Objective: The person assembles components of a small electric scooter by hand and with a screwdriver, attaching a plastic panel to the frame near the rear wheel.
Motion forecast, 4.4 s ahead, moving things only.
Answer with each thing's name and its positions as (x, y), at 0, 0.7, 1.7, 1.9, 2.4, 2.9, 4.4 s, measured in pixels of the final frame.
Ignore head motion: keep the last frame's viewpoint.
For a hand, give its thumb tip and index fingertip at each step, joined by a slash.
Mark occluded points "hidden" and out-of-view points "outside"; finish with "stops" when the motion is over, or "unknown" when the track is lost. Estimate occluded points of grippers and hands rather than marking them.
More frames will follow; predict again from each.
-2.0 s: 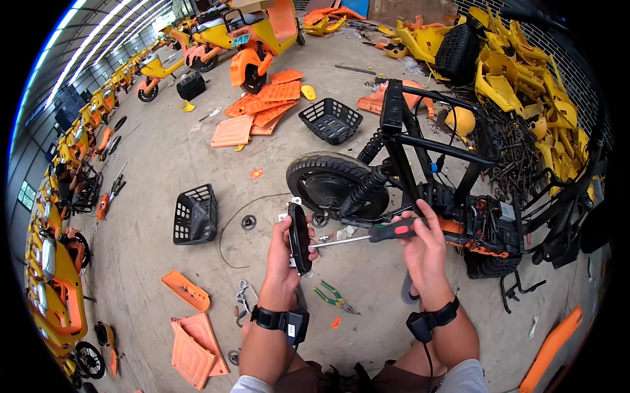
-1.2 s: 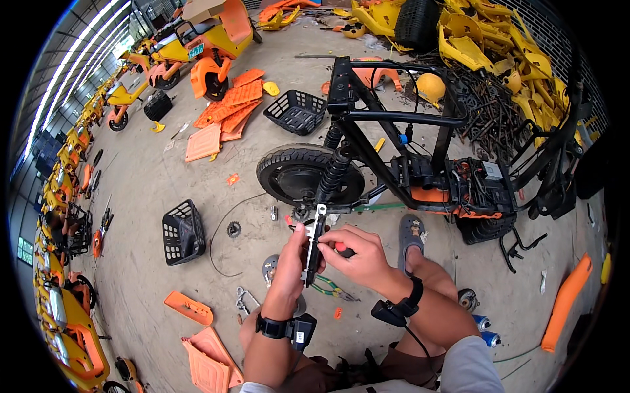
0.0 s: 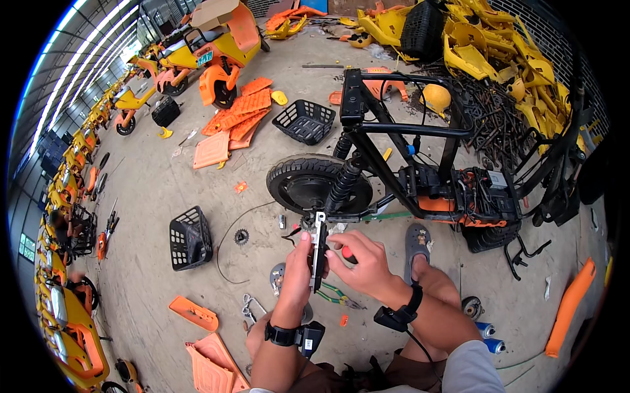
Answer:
black oval display panel with metal bracket: (319, 252) (325, 254) (283, 256) stops
black and red screwdriver: (346, 253) (357, 242) (351, 231) (344, 235) (343, 236) (345, 233) (338, 238)
left hand: (301, 234)/(325, 244) (318, 237)/(330, 231) (262, 240)/(293, 239) (266, 241)/(293, 238) (267, 240)/(295, 241) (266, 240)/(289, 239) (265, 240)/(290, 242)
right hand: (337, 250)/(335, 239) (359, 243)/(353, 218) (399, 220)/(398, 206) (387, 225)/(391, 211) (384, 226)/(391, 211) (385, 216)/(388, 209) (377, 235)/(389, 216)

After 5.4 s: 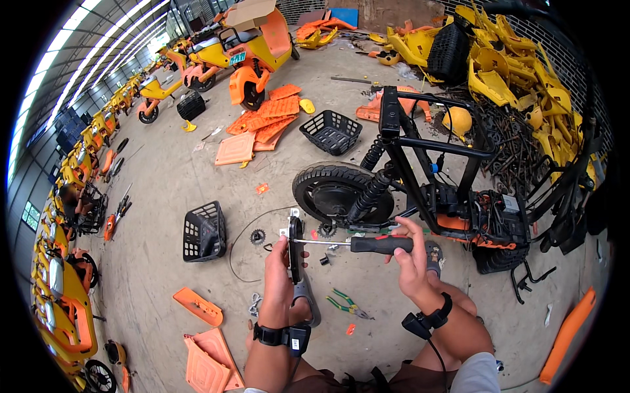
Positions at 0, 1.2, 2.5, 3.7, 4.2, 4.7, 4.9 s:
black oval display panel with metal bracket: (294, 248) (295, 247) (294, 247) (309, 236) (326, 235) (356, 229) (353, 232)
black and red screwdriver: (355, 245) (355, 242) (355, 243) (370, 239) (384, 258) (420, 277) (424, 269)
left hand: (281, 238)/(298, 241) (283, 239)/(298, 242) (282, 239)/(296, 241) (302, 228)/(314, 223) (310, 229)/(325, 217) (341, 231)/(352, 223) (341, 217)/(356, 210)
right hand: (400, 242)/(399, 218) (395, 242)/(394, 219) (392, 238)/(393, 223) (409, 229)/(404, 234) (417, 251)/(415, 259) (449, 287)/(445, 287) (444, 274)/(440, 273)

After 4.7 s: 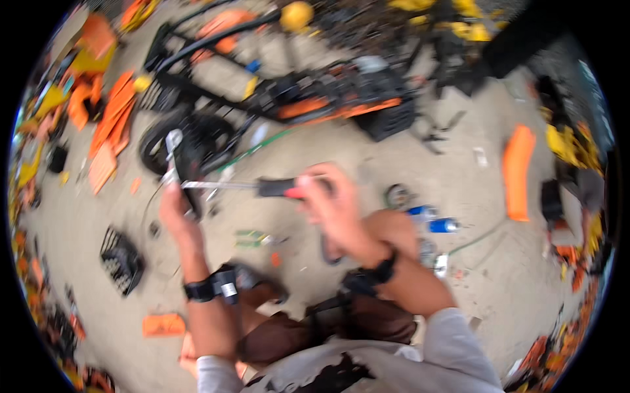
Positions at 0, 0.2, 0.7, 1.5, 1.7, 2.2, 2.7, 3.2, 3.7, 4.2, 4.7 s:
black oval display panel with metal bracket: (184, 175) (191, 178) (183, 186) (194, 190) (190, 189) (188, 190) (186, 187) (184, 183) (184, 184) (180, 186) (214, 171)
black and red screwdriver: (259, 187) (254, 176) (244, 181) (247, 186) (252, 183) (241, 187) (248, 183) (245, 197) (241, 202) (239, 200) (274, 187)
left hand: (167, 188)/(180, 171) (167, 174)/(183, 156) (163, 179)/(182, 172) (178, 186)/(197, 178) (176, 187)/(187, 170) (170, 183)/(192, 178) (171, 184)/(191, 174) (162, 180)/(184, 164) (161, 181)/(184, 165) (159, 184)/(182, 169) (206, 170)/(226, 172)
right hand: (300, 179)/(301, 180) (284, 168)/(285, 169) (270, 168)/(275, 167) (278, 176)/(278, 176) (285, 166)/(284, 179) (267, 193)/(272, 179) (275, 178)/(275, 183) (272, 198)/(276, 186) (267, 206)/(272, 191) (267, 196)/(272, 190) (293, 184)/(294, 176)

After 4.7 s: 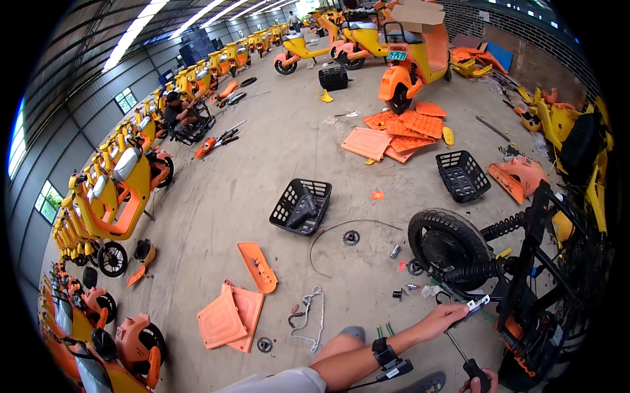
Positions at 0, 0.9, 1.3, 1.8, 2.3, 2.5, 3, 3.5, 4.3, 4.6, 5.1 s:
black oval display panel with metal bracket: (465, 312) (437, 282) (424, 280) (436, 289) stops
black and red screwdriver: (470, 365) (467, 332) (445, 330) (453, 334) stops
left hand: (466, 308)/(466, 320) (436, 272)/(445, 277) (420, 269)/(431, 271) (435, 278)/(443, 278) stops
right hand: (477, 377)/(480, 372) (497, 342)/(499, 337) (471, 346)/(474, 337) (476, 347)/(484, 335) (474, 346)/(481, 334) (472, 348)/(481, 333) (476, 347)/(483, 333) (476, 346)/(483, 333) (469, 346)/(475, 336) (465, 347)/(468, 338) (473, 347)/(477, 337)

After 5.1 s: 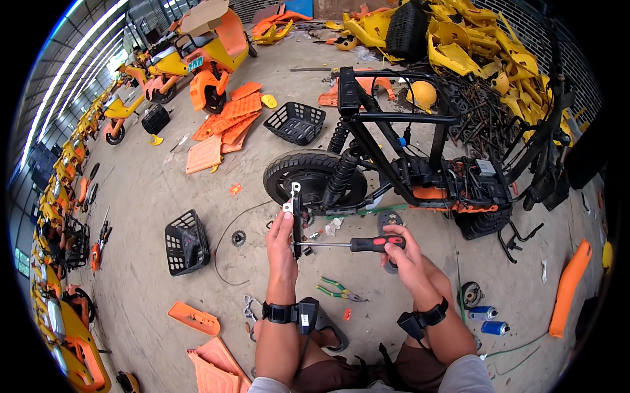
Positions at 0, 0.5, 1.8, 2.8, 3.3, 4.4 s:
black oval display panel with metal bracket: (296, 222) (300, 222) (297, 219) (227, 316) (235, 346) (310, 316)
black and red screwdriver: (354, 245) (356, 246) (352, 248) (395, 230) (465, 269) (408, 242)
left hand: (285, 213)/(298, 208) (289, 214)/(301, 210) (286, 214)/(299, 211) (220, 309)/(226, 306) (230, 342)/(236, 339) (300, 315)/(318, 304)
right hand: (388, 239)/(386, 229) (387, 245)/(385, 234) (383, 238)/(380, 246) (414, 236)/(402, 240) (472, 259)/(463, 260) (411, 259)/(406, 254)

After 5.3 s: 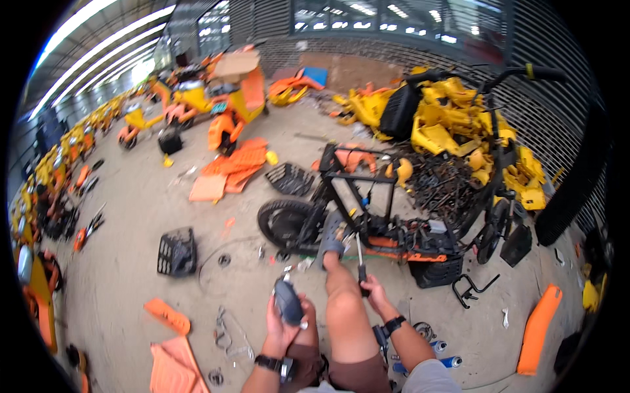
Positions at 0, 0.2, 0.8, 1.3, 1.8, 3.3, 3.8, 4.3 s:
black oval display panel with metal bracket: (287, 302) (289, 302) (291, 294) (292, 286) (293, 287) (290, 288) (296, 289) (295, 289)
black and red screwdriver: (361, 268) (367, 269) (379, 341) (339, 307) (328, 309) (323, 301) (328, 303) (328, 303)
left hand: (271, 297)/(298, 293) (275, 296)/(297, 290) (277, 292)/(297, 285) (281, 285)/(299, 280) (280, 288)/(307, 292) (277, 287)/(297, 288) (285, 287)/(301, 287) (284, 288)/(301, 288)
right hand: (362, 283)/(361, 277) (368, 286)/(366, 280) (403, 353)/(411, 334) (366, 304)/(369, 299) (352, 306)/(356, 301) (344, 310)/(354, 287) (350, 310)/(360, 283) (350, 305)/(367, 278)

